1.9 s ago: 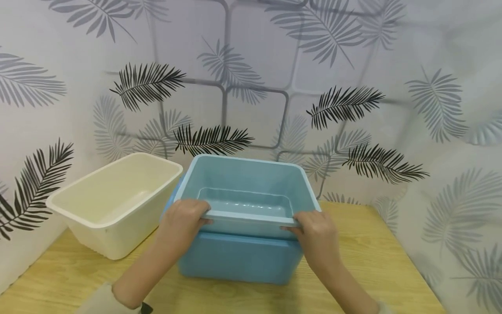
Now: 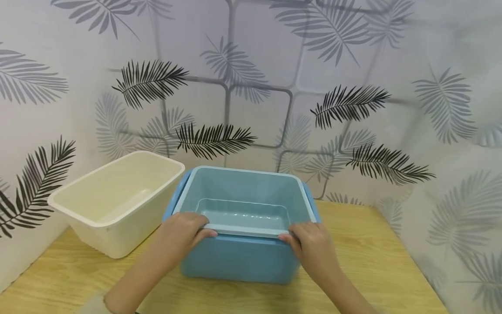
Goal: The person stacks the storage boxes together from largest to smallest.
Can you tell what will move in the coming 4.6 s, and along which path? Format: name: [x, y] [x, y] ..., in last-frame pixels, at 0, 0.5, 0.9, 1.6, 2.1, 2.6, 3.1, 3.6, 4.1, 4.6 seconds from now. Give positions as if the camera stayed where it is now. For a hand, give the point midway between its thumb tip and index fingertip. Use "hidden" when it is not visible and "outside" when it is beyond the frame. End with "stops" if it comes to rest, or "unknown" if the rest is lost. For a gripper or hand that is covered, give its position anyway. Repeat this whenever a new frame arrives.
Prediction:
left hand: [215, 227] [217, 226] [220, 224] [225, 224] [217, 216] [170, 209] [141, 208] [136, 212] [133, 214] [128, 219]
right hand: [283, 230] [283, 232] [285, 232] [288, 230] [286, 228] [251, 224] [209, 226] [163, 233] [153, 225] [150, 219]

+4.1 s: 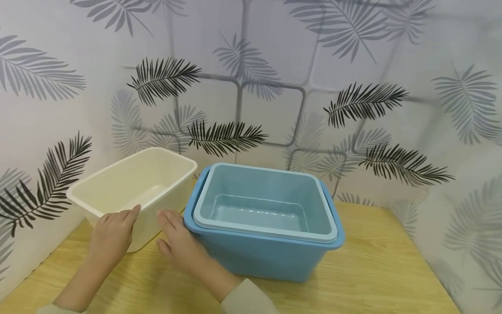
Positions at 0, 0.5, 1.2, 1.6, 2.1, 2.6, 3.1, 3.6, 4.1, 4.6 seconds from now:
cream white storage box: [133, 194] [131, 196] [130, 199] [129, 199] [129, 200] [129, 202] [127, 204] [125, 206] [125, 208] [121, 213]
left hand: [146, 209] [142, 214] [144, 217] [153, 216] [143, 219] [134, 220] [126, 222] [116, 221] [117, 224] [105, 227]
right hand: [166, 220] [163, 215] [165, 213] [167, 209] [167, 210] [163, 214] [169, 213] [163, 218] [168, 215] [166, 220]

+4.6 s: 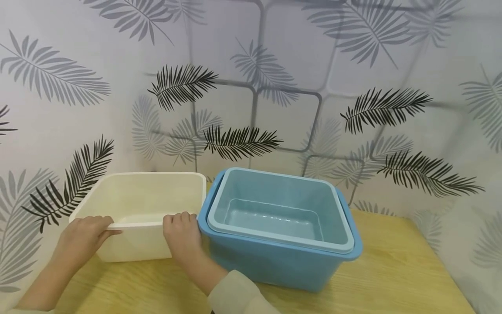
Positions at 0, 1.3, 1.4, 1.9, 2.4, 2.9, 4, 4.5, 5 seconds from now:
cream white storage box: [140, 214] [135, 180] [134, 176] [139, 158] [151, 151] [172, 150] [219, 154] [242, 156] [261, 159]
left hand: [125, 226] [112, 193] [112, 189] [113, 168] [123, 159] [147, 159] [195, 163] [216, 166] [235, 168]
right hand: [181, 222] [187, 186] [188, 182] [194, 164] [198, 160] [220, 160] [263, 165] [283, 169] [300, 173]

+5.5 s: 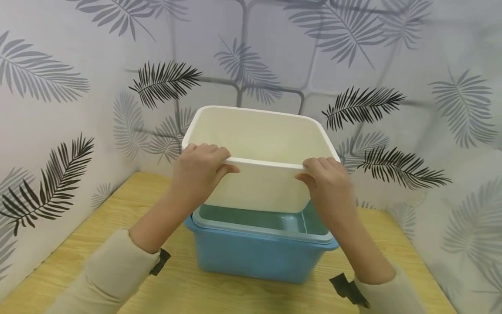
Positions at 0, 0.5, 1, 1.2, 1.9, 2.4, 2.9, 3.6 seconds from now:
cream white storage box: [259, 160] [269, 169] [270, 180] [270, 184] [269, 190] [267, 192] [266, 194] [266, 196]
left hand: [235, 167] [246, 176] [247, 188] [247, 194] [247, 202] [246, 206] [246, 210] [245, 216]
right hand: [297, 171] [307, 180] [306, 193] [304, 199] [302, 208] [300, 211] [300, 215] [297, 220]

